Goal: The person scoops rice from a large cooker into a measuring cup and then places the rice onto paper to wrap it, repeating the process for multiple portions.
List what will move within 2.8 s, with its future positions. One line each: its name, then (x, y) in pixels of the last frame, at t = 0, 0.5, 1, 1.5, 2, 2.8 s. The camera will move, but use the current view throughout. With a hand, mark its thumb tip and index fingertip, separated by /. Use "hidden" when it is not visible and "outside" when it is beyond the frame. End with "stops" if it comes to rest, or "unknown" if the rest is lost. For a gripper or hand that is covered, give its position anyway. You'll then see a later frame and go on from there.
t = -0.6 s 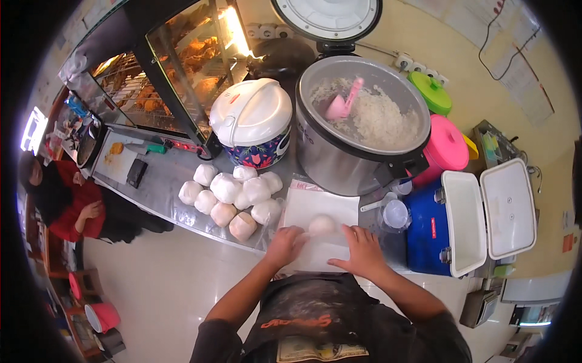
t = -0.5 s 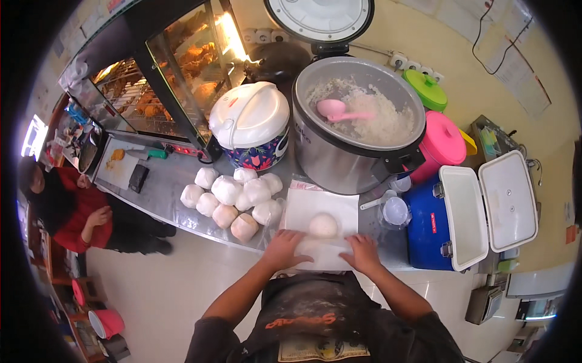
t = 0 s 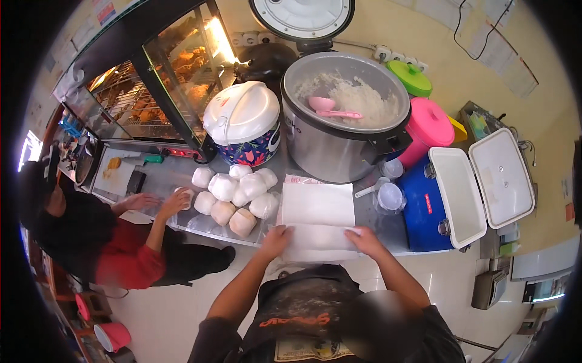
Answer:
left hand: (291, 232)/(288, 237) (318, 264)/(320, 242) (320, 261)/(316, 243) (307, 254)/(306, 244) (306, 229)/(306, 222) (318, 223)/(312, 231)
right hand: (346, 236)/(348, 238) (324, 212)/(322, 200) (332, 245)/(327, 239) (338, 253)/(337, 244) (338, 230)/(338, 221) (330, 239)/(330, 234)

